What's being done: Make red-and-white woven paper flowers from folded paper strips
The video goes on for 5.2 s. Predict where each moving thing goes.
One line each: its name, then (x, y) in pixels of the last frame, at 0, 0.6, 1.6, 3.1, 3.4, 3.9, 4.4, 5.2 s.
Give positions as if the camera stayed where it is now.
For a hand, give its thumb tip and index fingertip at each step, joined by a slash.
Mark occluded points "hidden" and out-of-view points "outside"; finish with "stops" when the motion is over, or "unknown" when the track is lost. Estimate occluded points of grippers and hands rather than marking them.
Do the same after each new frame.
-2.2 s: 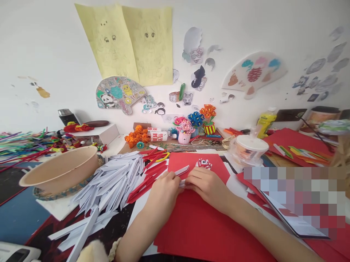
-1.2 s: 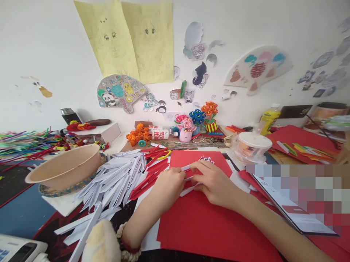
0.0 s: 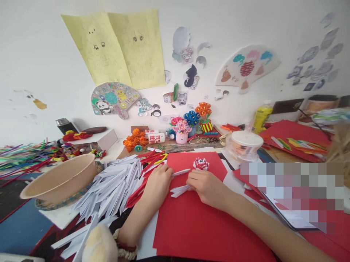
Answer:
bundle of red-and-white folded paper strips: (183, 189) (184, 191) (182, 192) (190, 180) (188, 175) (195, 178) (196, 181) (203, 176)
folded white-and-red paper strip: (179, 172) (182, 186) hidden hidden hidden hidden hidden hidden
left hand: (172, 176)/(173, 181) (181, 185)/(181, 192) (177, 185)/(179, 187) (182, 192)/(184, 196) (185, 186)/(187, 186) (196, 192)/(188, 191) (198, 196)/(192, 192) (190, 191)/(198, 188)
right hand: (190, 185)/(192, 193) (191, 184)/(192, 190) (202, 194)/(189, 194) (191, 184)/(191, 190) (191, 175)/(191, 163) (198, 178)/(187, 177) (196, 182)/(193, 185) (193, 169)/(181, 175)

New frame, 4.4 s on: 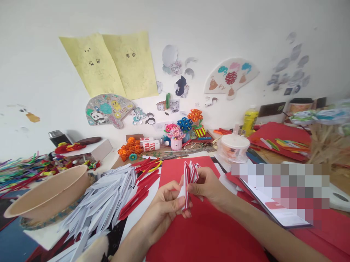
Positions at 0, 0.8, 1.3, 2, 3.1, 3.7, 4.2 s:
bundle of red-and-white folded paper strips: (186, 186) (194, 180) (196, 183) (185, 182) (185, 182) (181, 183) (186, 183)
left hand: (188, 201)/(183, 197) (182, 196)/(190, 193) (185, 199)/(190, 203) (185, 192)/(183, 194) (185, 194)/(188, 200) (175, 184)/(178, 192) (186, 193)/(189, 202)
right hand: (185, 187)/(184, 190) (183, 173)/(173, 181) (184, 174)/(173, 190) (187, 183)/(180, 178) (181, 183)/(186, 185) (183, 178)/(188, 182) (182, 179)/(184, 183)

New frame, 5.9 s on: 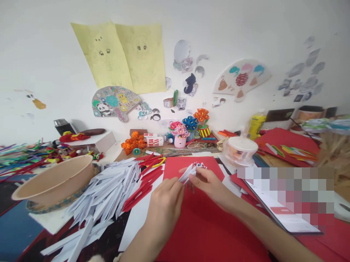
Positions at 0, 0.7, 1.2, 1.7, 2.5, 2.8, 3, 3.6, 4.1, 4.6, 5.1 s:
bundle of red-and-white folded paper strips: (187, 175) (189, 180) (189, 179) (192, 179) (196, 181) (196, 180) (196, 181) (188, 176) (191, 177) (197, 175) (194, 177)
left hand: (181, 188)/(184, 197) (180, 192)/(184, 199) (188, 189)/(190, 196) (186, 184)/(190, 195) (195, 188)/(197, 210) (193, 185)/(193, 209) (194, 186)/(196, 209) (189, 183)/(187, 202) (191, 187)/(192, 204) (200, 191)/(201, 194) (197, 189)/(196, 208)
right hand: (188, 177)/(185, 182) (189, 171)/(186, 180) (192, 178)/(187, 177) (191, 176)/(189, 180) (197, 184)/(186, 179) (194, 184)/(186, 180) (196, 185)/(186, 179) (187, 183)/(187, 183) (190, 177)/(192, 183) (197, 170)/(196, 179) (191, 173)/(192, 183)

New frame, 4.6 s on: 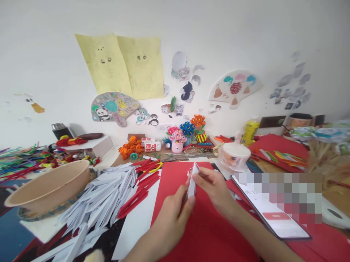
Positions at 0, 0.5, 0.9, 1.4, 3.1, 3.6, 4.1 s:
bundle of red-and-white folded paper strips: (192, 181) (189, 183) (193, 180) (201, 171) (200, 168) (203, 166) (202, 166)
left hand: (195, 197)/(196, 200) (192, 195)/(191, 215) (192, 193)/(192, 204) (175, 188)/(180, 189) (201, 138)/(199, 137) (208, 139)/(205, 139) (201, 143)/(198, 141)
right hand: (191, 176)/(191, 185) (186, 179)/(188, 189) (194, 174)/(191, 183) (199, 166)/(196, 175) (199, 165)/(195, 173) (202, 164)/(197, 169) (201, 164)/(195, 168)

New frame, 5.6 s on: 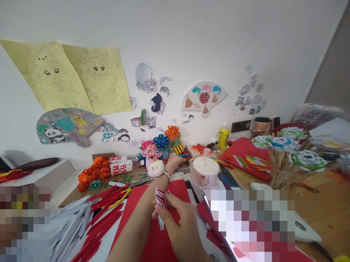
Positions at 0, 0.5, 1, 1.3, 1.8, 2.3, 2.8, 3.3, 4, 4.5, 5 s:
bundle of red-and-white folded paper strips: (161, 205) (161, 205) (160, 205) (163, 204) (164, 201) (168, 200) (158, 218) (153, 231) (154, 235) (153, 234) (152, 240)
thin wire twist tie: hidden hidden hidden hidden hidden hidden (146, 201) (141, 221) (143, 231) (136, 222) (145, 214)
right hand: (158, 204)/(153, 211) (157, 205)/(153, 211) (157, 205)/(153, 213) (159, 199)/(156, 209) (160, 196)/(157, 202) (163, 194)/(161, 202) (154, 213)/(153, 213) (147, 221)/(145, 228) (144, 229)/(147, 241) (145, 228)/(145, 238) (140, 238)/(148, 257)

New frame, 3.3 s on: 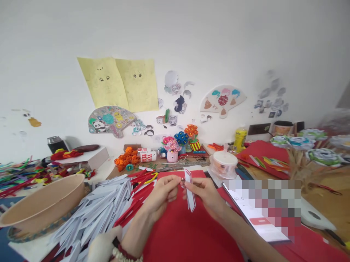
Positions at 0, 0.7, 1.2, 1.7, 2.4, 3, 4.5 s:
bundle of red-and-white folded paper strips: (190, 190) (190, 191) (190, 190) (189, 195) (187, 190) (187, 187) (195, 178)
thin wire twist tie: (181, 183) (183, 189) (177, 183) (180, 182) (186, 187) (186, 185) (191, 176)
left hand: (184, 179)/(182, 187) (185, 195)/(183, 199) (181, 179)/(181, 185) (179, 185)/(179, 182) (183, 191)/(181, 187) (180, 186)/(181, 189) (184, 171)/(183, 170)
right hand: (186, 182)/(182, 189) (185, 186)/(185, 196) (186, 184)/(184, 195) (182, 191)/(186, 206) (183, 194)/(190, 202) (185, 187)/(188, 197) (197, 180)/(195, 190)

